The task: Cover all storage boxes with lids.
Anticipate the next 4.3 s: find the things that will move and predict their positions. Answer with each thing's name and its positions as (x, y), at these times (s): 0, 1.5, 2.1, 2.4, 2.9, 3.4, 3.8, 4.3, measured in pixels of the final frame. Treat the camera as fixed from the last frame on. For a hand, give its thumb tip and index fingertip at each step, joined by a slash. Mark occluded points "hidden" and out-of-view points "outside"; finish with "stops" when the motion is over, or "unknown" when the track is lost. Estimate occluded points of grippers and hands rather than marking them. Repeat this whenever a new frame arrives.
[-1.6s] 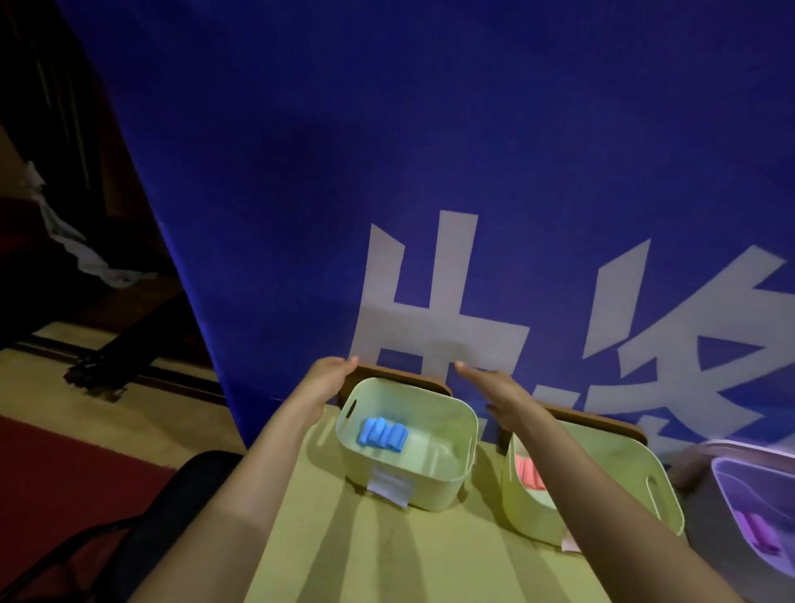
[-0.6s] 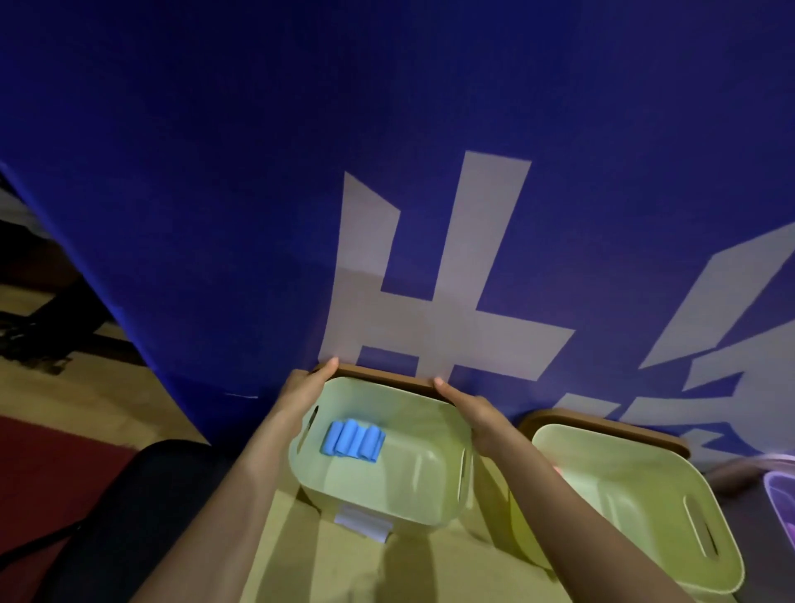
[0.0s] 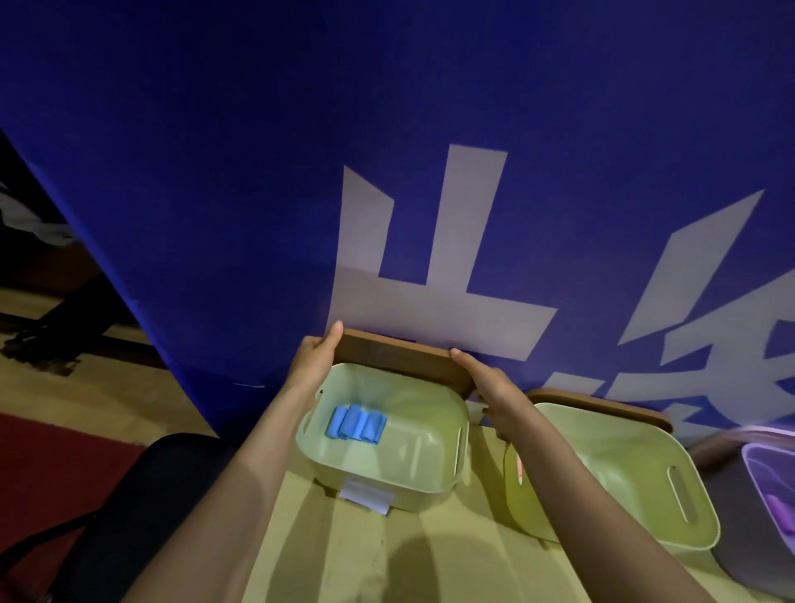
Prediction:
brown lid: (397, 357) (381, 429) (380, 430) (375, 430) stops
brown lid: (600, 405) (600, 405) (600, 405) (600, 405) (600, 405) (600, 405) (578, 402) (588, 404)
left hand: (336, 321)/(333, 341) (325, 454)/(301, 418) (398, 420)/(381, 387) (398, 425)/(383, 390) (398, 423)/(383, 388) (402, 418)/(398, 394) (548, 395)/(524, 391) (552, 392)/(556, 409)
right hand: (453, 347)/(458, 365) (436, 483)/(467, 432) (443, 464)/(463, 421) (413, 398)/(435, 373) (412, 403)/(436, 376) (430, 441)/(426, 416) (646, 408)/(646, 406) (683, 412)/(678, 425)

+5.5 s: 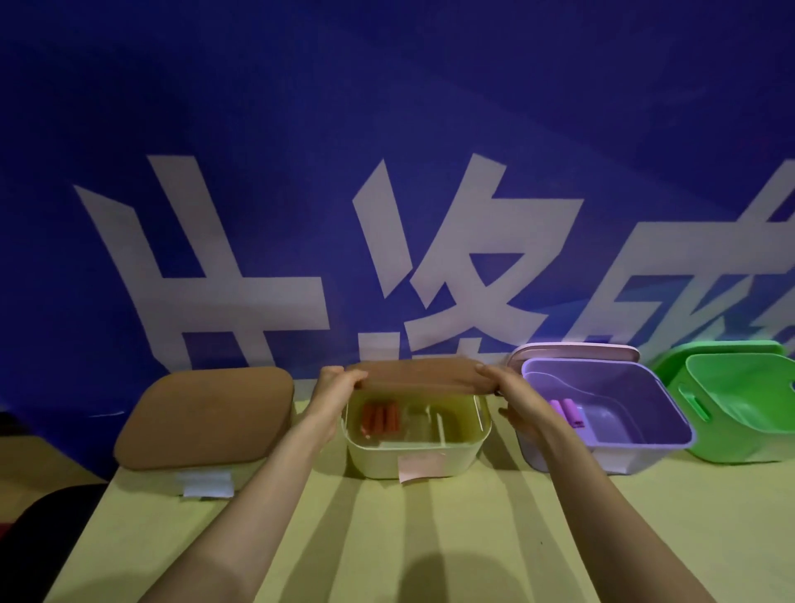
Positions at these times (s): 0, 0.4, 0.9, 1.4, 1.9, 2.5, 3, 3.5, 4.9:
brown lid: (420, 375) (415, 397) (415, 402) (416, 404) (413, 404) (416, 405) stops
light pink-purple lid: (575, 351) (575, 351) (575, 351) (575, 351) (575, 351) (575, 351) (575, 351) (541, 356) (560, 390)
left hand: (366, 369)/(356, 375) (363, 415)/(340, 389) (377, 442)/(342, 400) (409, 441)/(377, 389) (439, 442)/(391, 374) (436, 441)/(391, 374) (438, 431)/(402, 375) (546, 344)/(524, 365) (569, 416)/(549, 389)
right hand: (473, 364)/(475, 366) (463, 402)/(485, 384) (469, 418)/(487, 387) (483, 431)/(492, 395) (440, 392)/(449, 367) (434, 382)/(456, 362) (456, 390)/(452, 372) (630, 348)/(634, 349) (669, 406)/(671, 390)

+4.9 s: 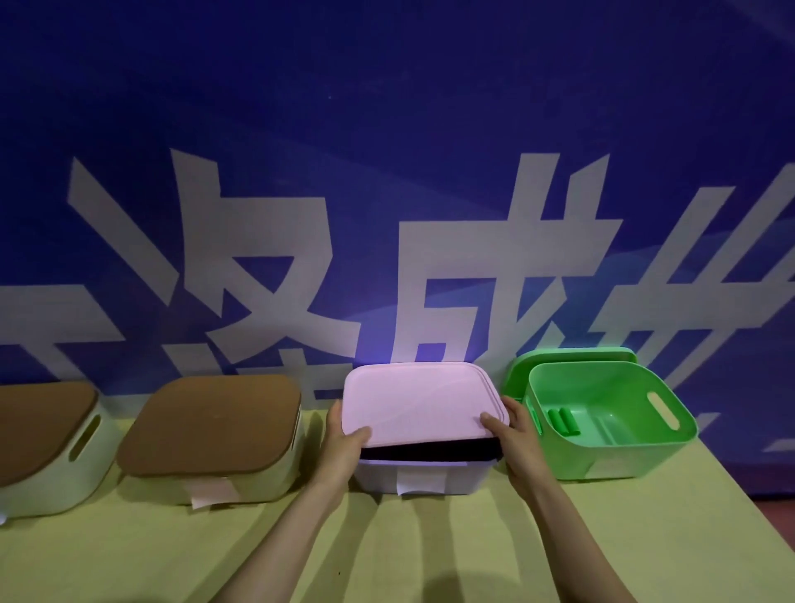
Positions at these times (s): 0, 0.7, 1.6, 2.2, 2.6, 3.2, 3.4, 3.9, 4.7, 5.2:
left hand: (367, 431)/(357, 402) (366, 436)/(371, 382) (377, 392)/(359, 375) (356, 385)/(347, 376) (350, 416)/(338, 385) (360, 416)/(347, 389) (381, 409)/(376, 374) (396, 404)/(381, 374) (406, 396)/(388, 364) (406, 391)/(389, 365)
right hand: (480, 419)/(495, 401) (483, 455)/(496, 417) (508, 412)/(498, 395) (506, 421)/(496, 404) (481, 437)/(493, 409) (484, 425)/(496, 400) (482, 425)/(491, 400) (436, 398)/(459, 369) stops

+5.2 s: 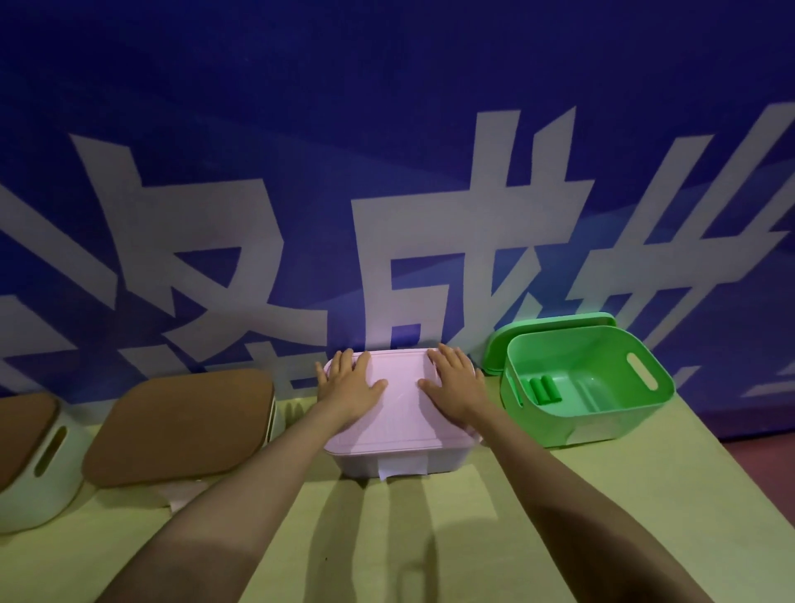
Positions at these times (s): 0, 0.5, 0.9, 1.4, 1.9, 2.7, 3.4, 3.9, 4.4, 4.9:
green lid: (548, 323) (548, 323) (559, 322) (565, 313) (604, 335) (593, 372) (586, 370) (584, 361) (590, 367) (590, 367)
left hand: (381, 374)/(364, 349) (498, 329)/(484, 321) (523, 330)/(531, 340) (522, 311)/(527, 326) (551, 320)/(539, 341) (561, 414)/(531, 379) (563, 402)/(535, 370) (565, 391)/(535, 359) (441, 398)/(434, 379) (355, 432)/(325, 409)
right hand: (418, 376)/(431, 348) (532, 328)/(526, 323) (615, 314)/(630, 325) (626, 293)/(627, 315) (687, 312)/(674, 326) (662, 388)/(671, 370) (632, 379)/(635, 356) (612, 369)/(615, 350) (479, 407)/(488, 379) (470, 424)/(477, 397)

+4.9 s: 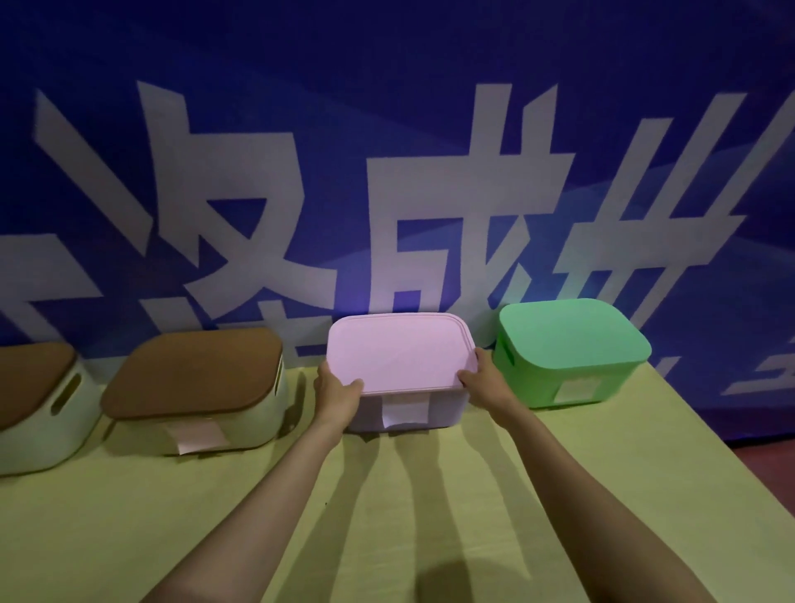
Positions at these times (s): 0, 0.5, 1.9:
light pink-purple lid: (401, 352) (400, 348) (361, 358)
purple storage box: (404, 404) (403, 402) (350, 407)
left hand: (357, 380)/(330, 362) (342, 375)/(307, 360) outside
right hand: (464, 377)/(471, 356) (437, 351)/(450, 329) (60, 406)/(97, 388)

